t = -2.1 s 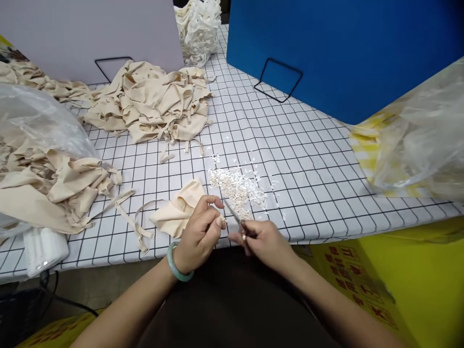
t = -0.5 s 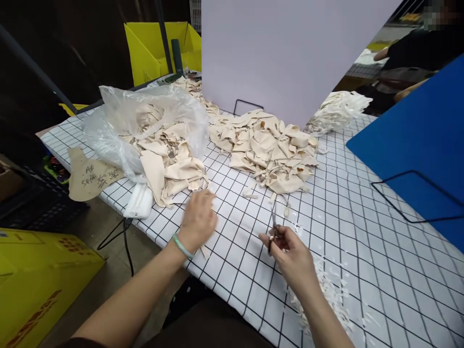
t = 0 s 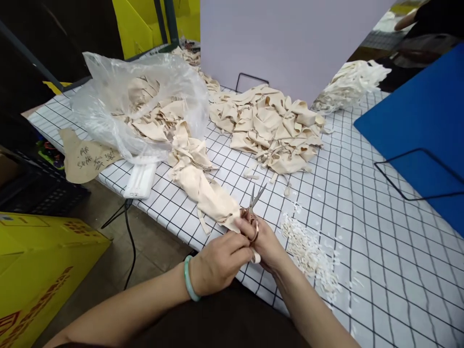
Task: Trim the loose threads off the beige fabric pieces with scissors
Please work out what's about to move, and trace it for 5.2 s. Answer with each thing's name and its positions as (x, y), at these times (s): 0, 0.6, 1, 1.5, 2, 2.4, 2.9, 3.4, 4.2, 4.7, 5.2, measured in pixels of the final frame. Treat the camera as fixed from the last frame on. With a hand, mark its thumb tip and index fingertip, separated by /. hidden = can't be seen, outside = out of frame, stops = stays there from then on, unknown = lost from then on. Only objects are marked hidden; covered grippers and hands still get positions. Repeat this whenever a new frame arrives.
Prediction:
metal scissors: (251, 210) (268, 246) (259, 221) (282, 223) (275, 249) (275, 262) (276, 264) (277, 264) (337, 280) (238, 227) (283, 229)
beige fabric piece with straps: (210, 198) (224, 199) (224, 209) (230, 207) (229, 213) (234, 214) (238, 215) (240, 215) (265, 228) (222, 250) (221, 200)
left hand: (244, 255)/(257, 261) (246, 203)/(248, 214) (248, 231)/(252, 244) (262, 232)/(266, 252) (266, 228)/(266, 248) (273, 240)/(271, 261) (276, 247)/(276, 268) (281, 252)/(279, 272) (317, 282)/(295, 310) (214, 197)/(178, 235) (247, 217)/(239, 236)
right hand: (238, 216)/(238, 219) (249, 253)/(256, 253) (248, 224)/(255, 214) (256, 233)/(263, 228) (258, 260)/(267, 255) (262, 276)/(283, 290) (264, 277)/(286, 291) (266, 273)/(284, 292) (299, 278)/(307, 267) (231, 239)/(234, 231) (252, 233)/(261, 232)

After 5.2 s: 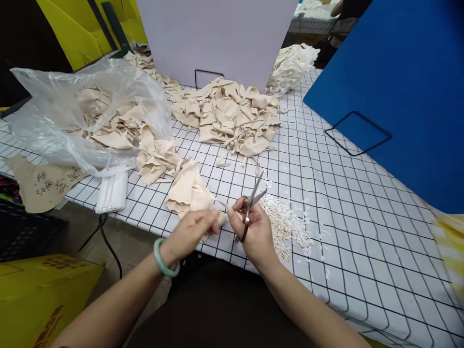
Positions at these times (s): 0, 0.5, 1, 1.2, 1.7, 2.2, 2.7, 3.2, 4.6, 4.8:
metal scissors: (249, 204) (214, 205) (230, 206) (225, 223) (245, 233) (247, 236) (246, 236) (270, 248) (278, 76) (229, 158)
beige fabric piece with straps: (191, 191) (191, 203) (202, 199) (188, 204) (188, 210) (188, 209) (188, 210) (199, 211) (240, 105) (237, 117)
beige fabric piece with straps: hidden hidden hidden hidden hidden hidden (152, 154) (152, 154) (152, 154) (161, 157)
left hand: (217, 202)/(214, 220) (210, 221)/(213, 231) (205, 216)/(212, 230) (206, 205)/(217, 221) (233, 218)/(236, 238) (236, 221)/(239, 239) (239, 224)/(244, 242) (272, 237)/(272, 252) (219, 101)/(225, 82) (175, 153)/(178, 149)
right hand: (222, 214)/(232, 212) (204, 217)/(211, 204) (207, 217)/(215, 212) (207, 227)/(214, 227) (231, 244)/(254, 253) (233, 249)/(257, 257) (235, 246)/(256, 258) (260, 251)/(275, 270) (258, 104)/(269, 98) (221, 158)/(226, 154)

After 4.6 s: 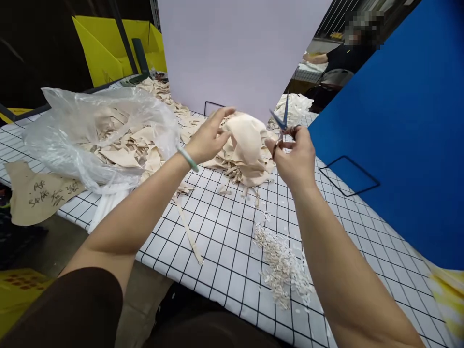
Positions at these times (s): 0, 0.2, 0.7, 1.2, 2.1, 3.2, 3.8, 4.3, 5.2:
metal scissors: (283, 129) (233, 189) (206, 193) (208, 237) (255, 253) (255, 282) (254, 282) (277, 294) (296, 264)
beige fabric piece with straps: (245, 138) (242, 147) stops
beige fabric piece with straps: (154, 166) (164, 176) (164, 177) (188, 219) (200, 216) (198, 226) (197, 225) (200, 224) (219, 240)
beige fabric piece with straps: hidden hidden hidden (168, 240) (177, 243) (184, 254) (184, 254) (184, 254) (167, 172)
left hand: (230, 141)/(237, 126) (181, 179)/(185, 175) (182, 194)/(174, 198) (202, 261)/(195, 265) (225, 251)/(234, 269) (251, 268)/(252, 289) (253, 273)/(256, 291) (274, 279)/(274, 297) (176, 169)/(174, 170)
right hand: (264, 147)/(275, 143) (225, 189)/(230, 186) (198, 199)/(206, 196) (207, 246)/(209, 239) (229, 257)/(240, 253) (239, 298)/(265, 308) (240, 296)/(264, 310) (269, 293)/(287, 323) (261, 272)/(271, 269)

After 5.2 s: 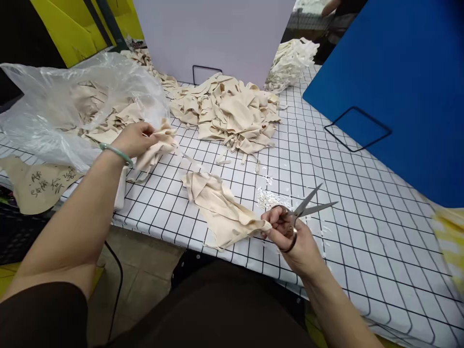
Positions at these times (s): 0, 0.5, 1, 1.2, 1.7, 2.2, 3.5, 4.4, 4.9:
metal scissors: (296, 215) (280, 233) (237, 182) (239, 202) (253, 217) (246, 218) (234, 207) (248, 237) (248, 236)
beige fabric piece with straps: (221, 210) (223, 214) (209, 210) (209, 223) (214, 229) (210, 225) (214, 211) stops
left hand: (166, 142)/(164, 142) (202, 188)/(202, 180) (191, 184)/(196, 185) (191, 231)/(198, 234) (227, 198)/(228, 201) (222, 199)/(229, 203) (216, 219)/(227, 233) (232, 217)/(238, 236) (236, 221)/(241, 236)
right hand: (261, 227)/(271, 223) (249, 252)/(253, 245) (220, 200)/(229, 193) (228, 212)/(230, 206) (240, 222)/(243, 215) (236, 225)/(237, 220) (216, 215)/(220, 206) (231, 252)/(256, 255) (233, 253)/(261, 258)

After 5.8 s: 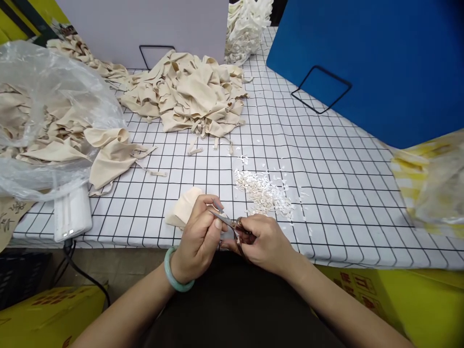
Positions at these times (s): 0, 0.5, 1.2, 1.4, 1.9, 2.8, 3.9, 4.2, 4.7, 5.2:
metal scissors: (233, 225) (275, 218) (195, 111) outside (174, 126) (204, 174) stops
beige fabric piece with straps: (186, 210) (198, 211) (187, 150) (185, 46) (185, 46) hidden hidden hidden hidden hidden
beige fabric piece with straps: (112, 156) (112, 156) (112, 156) (112, 156) (168, 174) (142, 206) (116, 183) (113, 203) (140, 215) (143, 224)
left hand: (220, 219)/(228, 235) (237, 215)/(240, 233) (190, 146)/(192, 134) (192, 115)/(189, 94) (166, 175)/(174, 174) (118, 196)/(131, 192) (121, 184)/(124, 182) (187, 244)/(199, 238) (173, 227)/(184, 225) (158, 242)/(177, 238)
right hand: (221, 240)/(252, 244) (253, 230)/(272, 238) (190, 143)/(203, 141) (209, 65)/(223, 59) (178, 148)/(187, 148) (215, 177)/(221, 173) unknown

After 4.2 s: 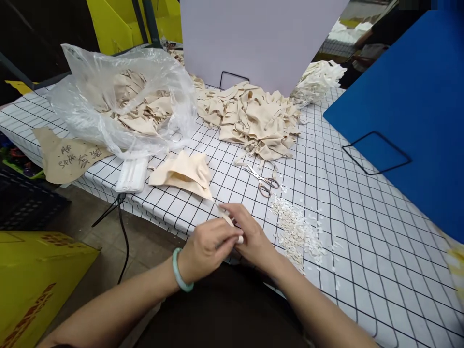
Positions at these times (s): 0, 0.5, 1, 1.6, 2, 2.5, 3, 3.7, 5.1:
metal scissors: (261, 180) (261, 180) (261, 180) (262, 177) (258, 178) (280, 191) (275, 235) (278, 240) (312, 252)
beige fabric piece with straps: (184, 174) (198, 192) (199, 200) (190, 189) (203, 192) (222, 198) (234, 202) (238, 204) (247, 209)
left hand: (231, 233)/(242, 232) (223, 213)/(226, 217) (212, 219)/(222, 224) (183, 158)/(188, 170) (237, 189)/(240, 205) (255, 201)/(258, 217) (266, 213)/(265, 231) (268, 220)/(266, 240) (295, 240)/(285, 252)
right hand: (226, 225)/(220, 210) (221, 250)/(213, 242) (233, 202)/(226, 199) (268, 181)/(260, 181) (270, 185)/(264, 183) (286, 198)/(279, 193) (264, 247)/(278, 247) (263, 251)/(280, 256) (292, 253)/(301, 258)

